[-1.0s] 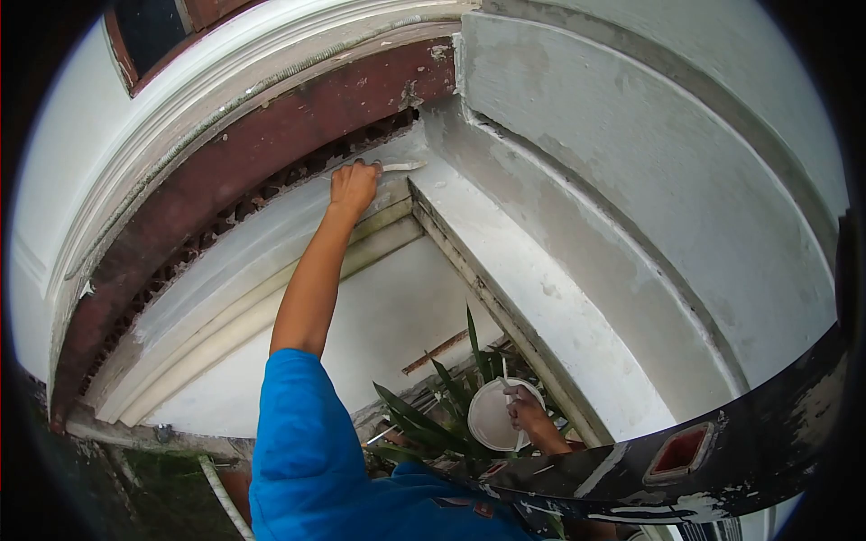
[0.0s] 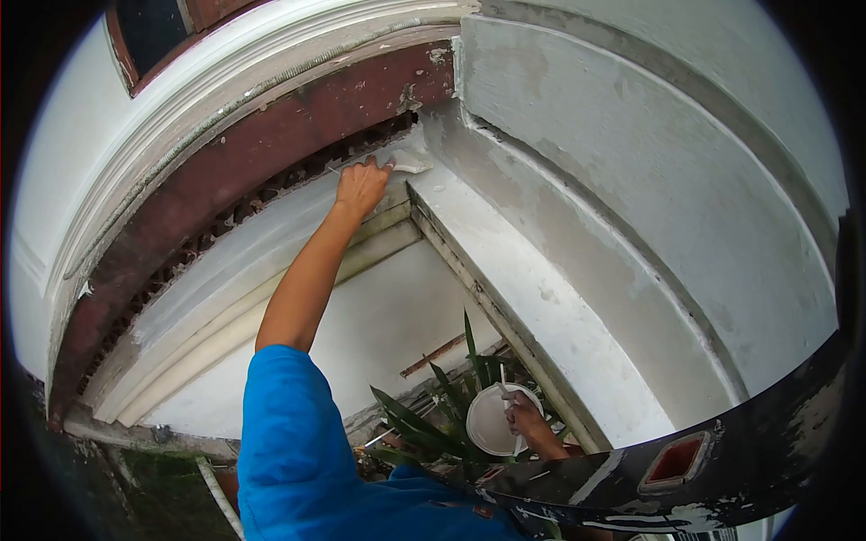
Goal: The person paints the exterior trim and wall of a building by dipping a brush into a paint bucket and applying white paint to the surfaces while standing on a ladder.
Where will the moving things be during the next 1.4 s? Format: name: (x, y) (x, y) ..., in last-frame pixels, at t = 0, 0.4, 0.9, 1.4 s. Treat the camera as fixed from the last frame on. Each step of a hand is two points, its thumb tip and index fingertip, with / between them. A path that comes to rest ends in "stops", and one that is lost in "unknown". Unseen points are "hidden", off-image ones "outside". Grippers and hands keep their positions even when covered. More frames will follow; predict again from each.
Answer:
wide white paint brush: (403, 164) (336, 199) (377, 177) (405, 151)
left hand: (377, 173)/(388, 161) (324, 213)/(317, 206) (364, 191)/(357, 189) (393, 167)/(392, 161)

